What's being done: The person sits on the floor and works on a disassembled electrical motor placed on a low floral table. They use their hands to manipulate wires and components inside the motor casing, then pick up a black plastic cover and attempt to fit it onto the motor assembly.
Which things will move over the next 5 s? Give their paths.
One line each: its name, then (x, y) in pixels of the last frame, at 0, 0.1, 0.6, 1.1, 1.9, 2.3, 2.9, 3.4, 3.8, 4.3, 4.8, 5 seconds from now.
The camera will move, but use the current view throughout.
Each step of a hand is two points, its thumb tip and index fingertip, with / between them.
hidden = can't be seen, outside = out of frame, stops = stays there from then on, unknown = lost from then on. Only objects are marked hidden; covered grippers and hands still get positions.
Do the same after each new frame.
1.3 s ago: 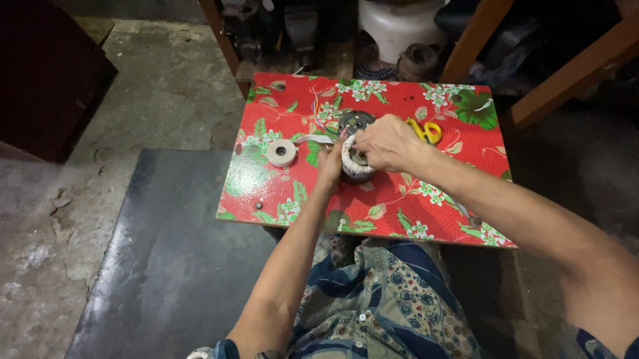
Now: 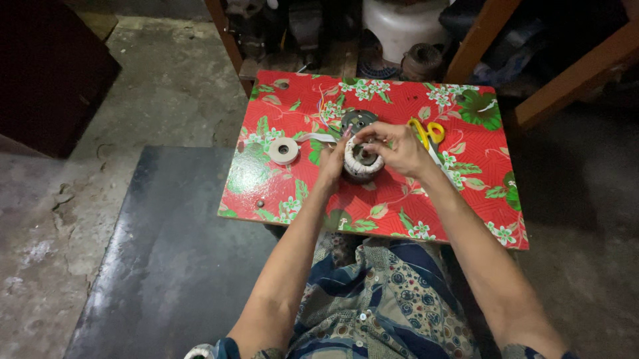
motor body with white-wrapped winding: (362, 161) (364, 160) (364, 162) (370, 165) (376, 172) stops
left hand: (344, 136)/(353, 145) (344, 136)/(352, 143) (346, 139)/(355, 145) (352, 147)/(363, 151) (361, 148)/(355, 166) (360, 146)/(357, 170) (358, 146)/(352, 165) (361, 146)/(357, 155) (361, 147)/(355, 159) (362, 145)/(354, 161) (361, 150)/(353, 170) (363, 151)/(353, 172)
right hand: (368, 147)/(359, 138) (369, 148)/(359, 142) (359, 159)/(367, 133) (355, 182)/(380, 139) (394, 169)/(392, 145) (410, 147)/(386, 149) (405, 146)/(381, 149) (394, 153)/(387, 140) (383, 160)/(376, 153) (380, 157)/(379, 153) (380, 163)/(375, 157) (383, 157)/(381, 153)

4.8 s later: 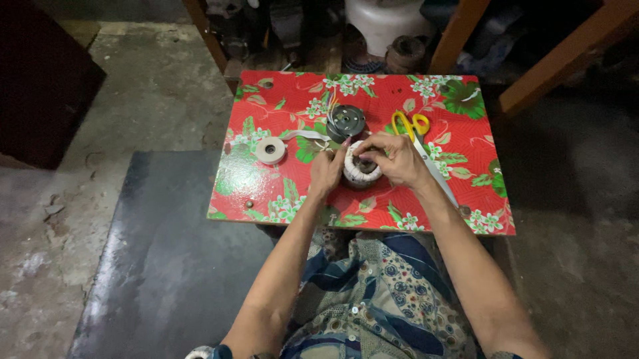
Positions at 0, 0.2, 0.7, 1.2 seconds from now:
right hand: (364, 157)/(359, 151) (367, 152)/(365, 148) (357, 128)/(356, 95) (353, 138)/(349, 97)

